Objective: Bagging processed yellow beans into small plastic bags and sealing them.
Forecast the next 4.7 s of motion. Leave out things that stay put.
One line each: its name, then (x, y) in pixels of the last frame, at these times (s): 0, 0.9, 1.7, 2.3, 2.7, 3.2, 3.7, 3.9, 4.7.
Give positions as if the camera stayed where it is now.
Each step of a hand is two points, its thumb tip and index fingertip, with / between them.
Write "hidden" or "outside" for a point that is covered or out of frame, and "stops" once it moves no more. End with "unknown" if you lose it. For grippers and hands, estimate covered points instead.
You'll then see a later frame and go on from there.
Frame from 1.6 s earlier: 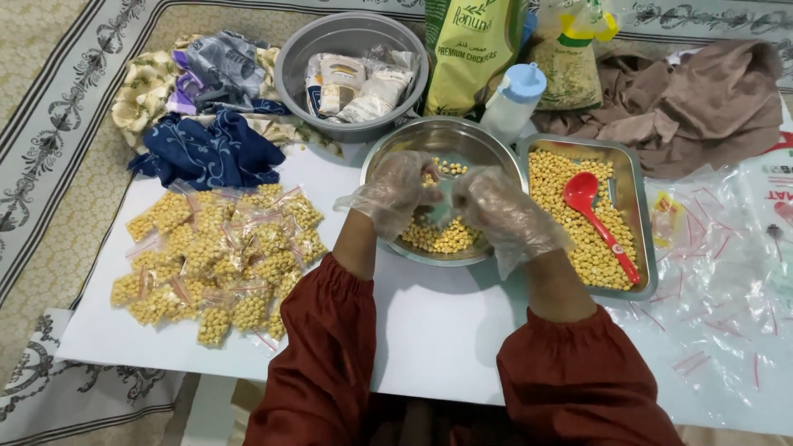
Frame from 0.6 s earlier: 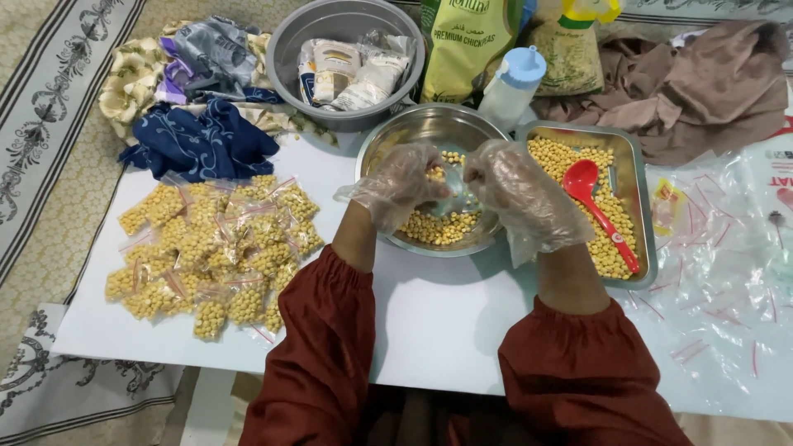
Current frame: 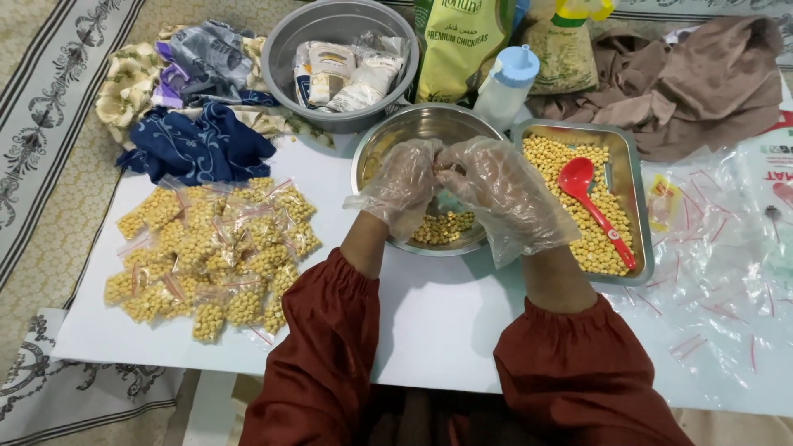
small clear zip bag of yellow beans: (437, 171) (454, 168) (453, 166) (449, 169) (447, 171) (449, 171) (453, 168) (453, 162) (452, 149)
left hand: (452, 169)/(445, 164) (463, 159)/(460, 154) (449, 145)/(452, 149) (452, 151)/(451, 150) (449, 150)/(450, 151) (452, 150)/(453, 152) (451, 143)/(454, 147) (456, 144)/(455, 143) (450, 126)/(447, 130)
right hand: (433, 181)/(433, 170) (484, 162)/(465, 154) (487, 146)/(466, 143) (472, 162)/(464, 156) (479, 153)/(451, 154) (519, 135)/(453, 131) (492, 148)/(472, 144) (477, 150)/(461, 141) (463, 125)/(465, 126)

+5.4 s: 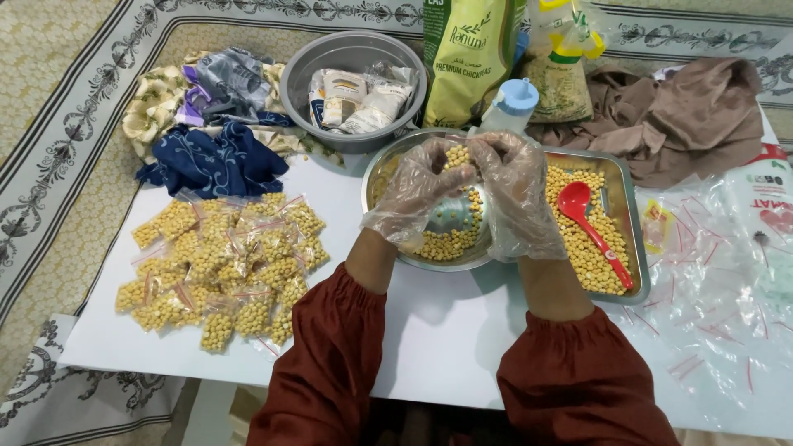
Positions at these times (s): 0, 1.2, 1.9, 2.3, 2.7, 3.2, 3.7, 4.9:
small clear zip bag of yellow beans: (457, 157) (454, 168) (454, 177) (450, 173) (294, 180) (229, 221) hidden hidden
left hand: (484, 170)/(468, 156) (455, 145)/(453, 146) (453, 153)/(454, 160) (453, 181)/(448, 166) (297, 174)/(288, 157) (216, 218)/(210, 212) (352, 185)/(362, 175) (712, 257)/(704, 246)
right hand: (475, 143)/(472, 143) (467, 148)/(469, 150) (465, 159)/(466, 161) (460, 166)/(462, 170) (309, 174)/(314, 175) (243, 210)/(242, 214) (379, 198)/(370, 194) (732, 264)/(722, 258)

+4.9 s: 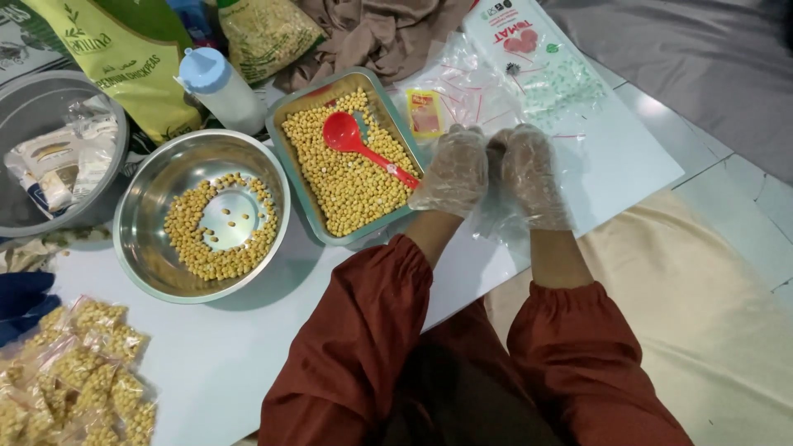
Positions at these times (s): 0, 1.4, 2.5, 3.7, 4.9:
small clear zip bag with red seal: (488, 146) (91, 222) (104, 227) (107, 226) (122, 225)
left hand: (486, 145)/(478, 136) (96, 201)/(98, 203) (109, 211)/(116, 214) (94, 201)/(130, 216) (134, 227)/(134, 220)
right hand: (497, 146)/(491, 144) (83, 244)/(61, 236) (87, 232)/(82, 227) (102, 237)/(81, 226) (119, 219)/(87, 190)

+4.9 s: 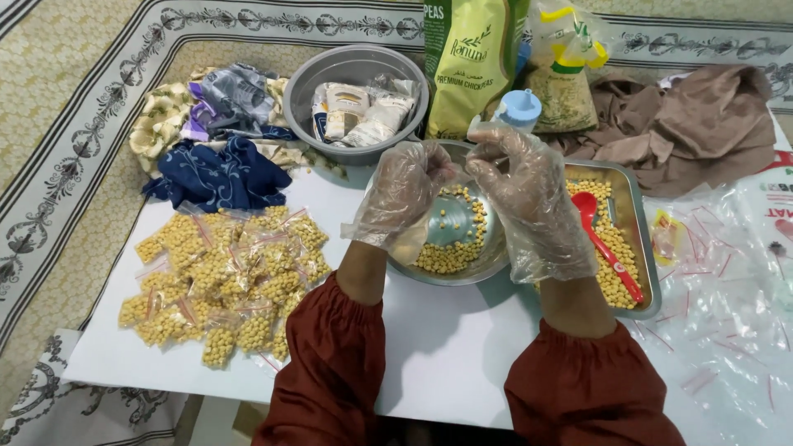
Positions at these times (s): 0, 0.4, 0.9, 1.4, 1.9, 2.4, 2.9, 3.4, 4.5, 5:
small clear zip bag with red seal: (456, 168) (455, 170) (453, 171) (456, 172) (454, 176) (452, 163) (458, 167) (455, 179) (441, 193) (448, 191)
left hand: (450, 174)/(456, 169) (454, 175)/(459, 171) (453, 175)/(456, 171) (451, 175)/(457, 171) (452, 179)/(457, 176) (443, 167)/(440, 151) (453, 162)/(455, 154) (455, 170)/(456, 169) (461, 235)/(466, 202) (461, 218)/(471, 182)
right hand: (470, 164)/(469, 136) (459, 169)/(454, 142) (461, 168)/(454, 141) (464, 178)/(458, 143) (461, 180)/(450, 146) (470, 173)/(463, 136) (460, 170)/(457, 139) (465, 178)/(451, 174) (466, 208)/(449, 205) (458, 195)/(444, 214)

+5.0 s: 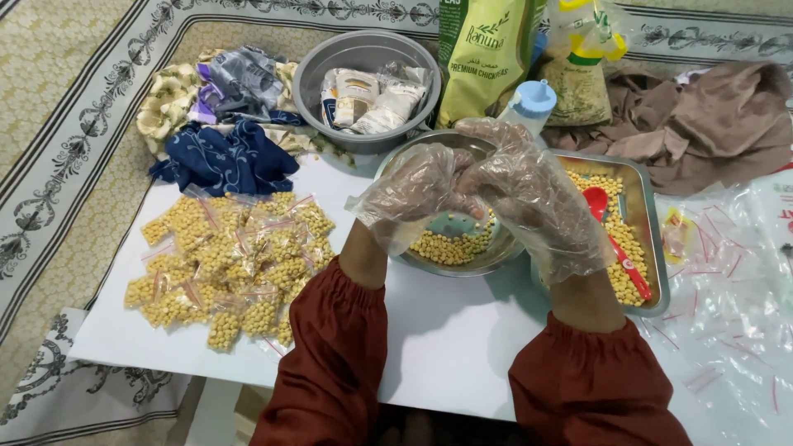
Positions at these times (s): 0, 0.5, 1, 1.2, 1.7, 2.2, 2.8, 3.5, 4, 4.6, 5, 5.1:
small clear zip bag with red seal: (462, 180) (445, 154) (423, 158) (432, 162) (472, 191) (449, 175) (448, 178) (441, 181) (443, 177) (464, 187) (437, 180) (449, 184)
left hand: (475, 208)/(486, 171) (430, 162)/(431, 151) (442, 168)/(419, 151) (457, 177)/(438, 162) (493, 211)/(477, 204) (471, 183)/(452, 171) (465, 196)/(451, 182) (453, 188)/(440, 180) (458, 194)/(442, 184) (477, 208)/(465, 195) (447, 189)/(442, 174) (459, 198)/(453, 181)
right hand: (472, 184)/(457, 204) (469, 154)/(456, 155) (449, 201)/(434, 196) (443, 212)/(438, 223) (481, 192)/(474, 176) (486, 196)/(474, 185) (475, 212)/(479, 212) (483, 194)/(482, 192) (457, 215)/(448, 222) (490, 193)/(483, 169) (478, 206)/(472, 198) (474, 213)/(478, 201)

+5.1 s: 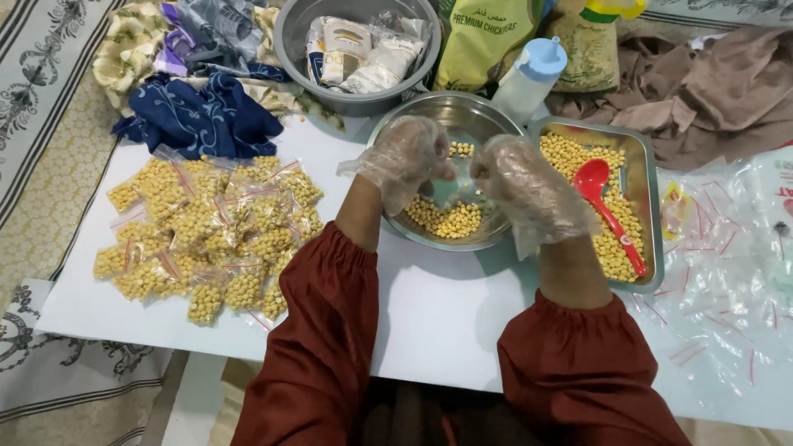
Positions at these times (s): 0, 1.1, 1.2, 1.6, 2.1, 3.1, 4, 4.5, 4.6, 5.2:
small clear zip bag with red seal: (444, 155) (442, 152) (455, 159) (452, 153) (434, 150) (425, 140) (449, 162) (443, 131) (424, 117) (454, 157)
left hand: (454, 171)/(448, 152) (454, 171)/(442, 158) (470, 190)/(459, 172) (463, 173)/(454, 163) (442, 169)/(435, 154) (439, 149)/(426, 142) (471, 186)/(468, 166) (485, 154)/(475, 121) (454, 128)/(435, 106) (469, 186)/(458, 158)
right hand: (469, 188)/(474, 176) (457, 185)/(463, 180) (475, 168)/(470, 159) (491, 150)/(479, 145) (461, 185)/(451, 186) (435, 204)/(428, 205) (459, 173)/(440, 159) (475, 136)/(467, 124) (447, 166)/(435, 135) (490, 177)/(488, 161)

